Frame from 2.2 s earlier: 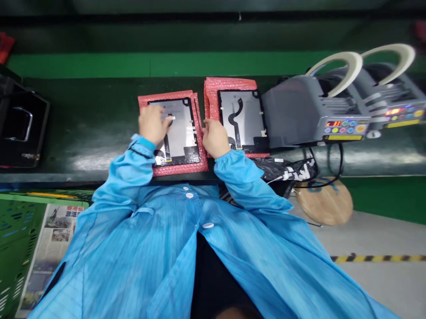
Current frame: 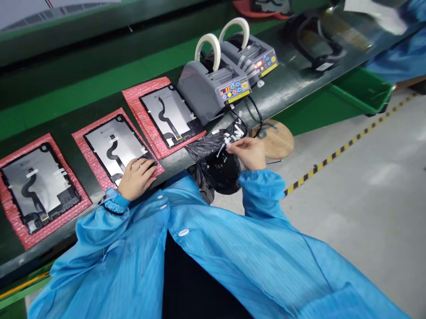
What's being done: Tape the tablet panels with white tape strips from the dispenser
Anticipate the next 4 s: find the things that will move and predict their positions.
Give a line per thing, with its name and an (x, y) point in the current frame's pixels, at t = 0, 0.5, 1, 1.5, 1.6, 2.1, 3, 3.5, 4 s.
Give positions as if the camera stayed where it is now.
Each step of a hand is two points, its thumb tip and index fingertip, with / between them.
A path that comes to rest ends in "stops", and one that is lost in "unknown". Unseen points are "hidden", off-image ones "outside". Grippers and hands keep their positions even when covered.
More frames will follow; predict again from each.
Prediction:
white tape strip: hidden (232, 108) (241, 109) (254, 102) (252, 100) (249, 130) (255, 96) (264, 80) (254, 95)
white tape strip: hidden hidden hidden (232, 106) (232, 106) (223, 146) hidden hidden hidden
left hand: (155, 175)/(158, 169) (154, 175)/(157, 170) (154, 175)/(155, 171) (155, 175)/(155, 169) (154, 175)/(155, 169) (154, 175)/(155, 169) (164, 180)/(164, 172) (170, 179)/(170, 171) (155, 165)/(155, 155)
right hand: (223, 144)/(231, 145) (224, 156)/(223, 155) (241, 109)/(238, 117) (243, 104)/(248, 109) (237, 104)/(247, 107) (229, 145)/(250, 136) (233, 104)/(250, 103) (232, 98)/(232, 84) (237, 110)/(253, 103)

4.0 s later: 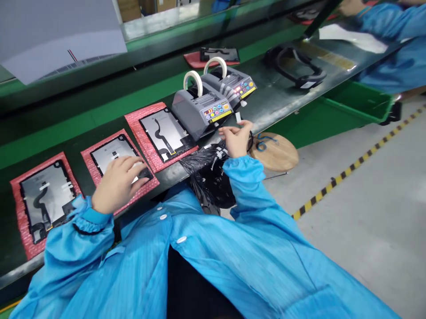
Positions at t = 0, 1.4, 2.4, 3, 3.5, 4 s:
white tape strip: (238, 116) (158, 125) (165, 124) (163, 126) stops
left hand: (146, 177)/(147, 168) (120, 164)/(125, 162) (163, 145)/(166, 134) stops
right hand: (223, 129)/(236, 123) (156, 125)/(161, 130) (170, 123)/(167, 125) (168, 124)/(166, 127) stops

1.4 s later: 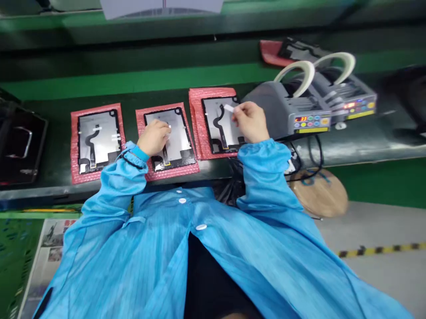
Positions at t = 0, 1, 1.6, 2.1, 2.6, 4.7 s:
pink bubble wrap sheet: (283, 55) (283, 55) (283, 55) (283, 55) (283, 55) outside
white tape strip: (229, 108) (229, 109) (226, 110) (226, 110) (225, 113) (229, 99)
left hand: (171, 134)/(175, 134) (218, 132)/(225, 121) (219, 132)/(223, 120) (219, 132)/(224, 120) (220, 131)/(224, 121) (202, 68)/(202, 64)
right hand: (229, 107)/(230, 115) (237, 110)/(230, 112) (232, 111)/(226, 114) stops

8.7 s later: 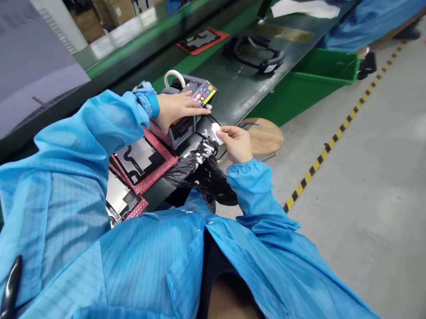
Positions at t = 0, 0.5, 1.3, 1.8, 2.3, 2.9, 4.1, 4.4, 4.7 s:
gray electric tape dispenser: (176, 122) (170, 116) (166, 119) stops
small white wipe: (217, 133) (187, 106) (189, 109) (188, 110) (190, 114) (198, 110) (188, 115) (189, 115) (186, 125)
left hand: (171, 136)/(209, 113) (162, 125)/(198, 85) (164, 126)/(200, 83) (166, 127)/(202, 83) (167, 125)/(203, 84) (168, 128)/(205, 88) (167, 129)/(205, 88) (167, 129)/(205, 90) (167, 130)/(205, 92)
right hand: (214, 131)/(215, 132) (185, 107)/(183, 110) (185, 106)/(182, 107) (185, 111)/(178, 110) (184, 113)/(187, 112) (201, 102)/(200, 106) (185, 122)/(178, 114) (183, 119)/(178, 115) (182, 117)/(179, 118)

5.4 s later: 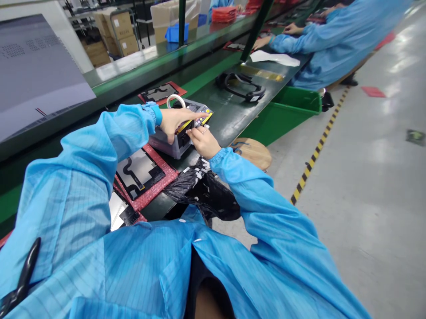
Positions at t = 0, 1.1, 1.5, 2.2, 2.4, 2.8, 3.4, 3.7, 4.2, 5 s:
small white wipe: (190, 132) (191, 131) (191, 130) (187, 141) (192, 133) (190, 135) (187, 138) (191, 137) (192, 135) (188, 137)
right hand: (188, 137)/(183, 135) (191, 137)/(184, 131) (192, 134)/(184, 132) (188, 142)/(180, 138) (193, 138)/(188, 133) (192, 142)/(184, 134) (188, 143)/(183, 136) (195, 141)/(188, 132) (193, 142)/(186, 137) (191, 145)/(183, 139)

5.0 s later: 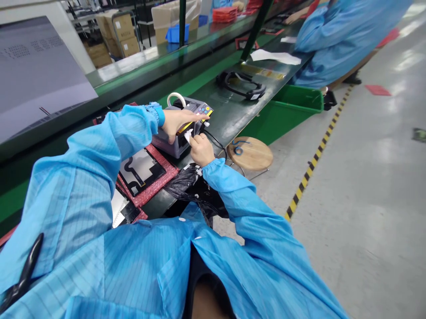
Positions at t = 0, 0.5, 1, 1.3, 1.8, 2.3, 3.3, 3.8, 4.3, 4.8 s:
tablet panel on pink bubble wrap: (114, 114) (114, 114) (114, 114) (114, 114) (114, 114) (114, 114) (75, 139) (52, 148) (60, 149) (47, 192)
small white wipe: (188, 136) (192, 134) (185, 141) (193, 136) (200, 157) (195, 153) (200, 150) outside hidden hidden
left hand: (172, 143)/(208, 117) (172, 143)/(208, 117) (173, 145)/(208, 118) (174, 147)/(209, 122) (173, 153)/(207, 137) (146, 153)/(145, 126) (77, 144)/(67, 156) (55, 150)/(50, 152) (52, 150)/(48, 148) (59, 182)/(63, 180)
right hand: (192, 144)/(184, 137) (189, 142)/(185, 139) (185, 148)/(178, 141) (195, 142)/(190, 133) (198, 154)/(192, 153) (191, 151)/(192, 155) (199, 150)/(201, 153) outside (65, 149)/(79, 153) (100, 150)/(92, 151)

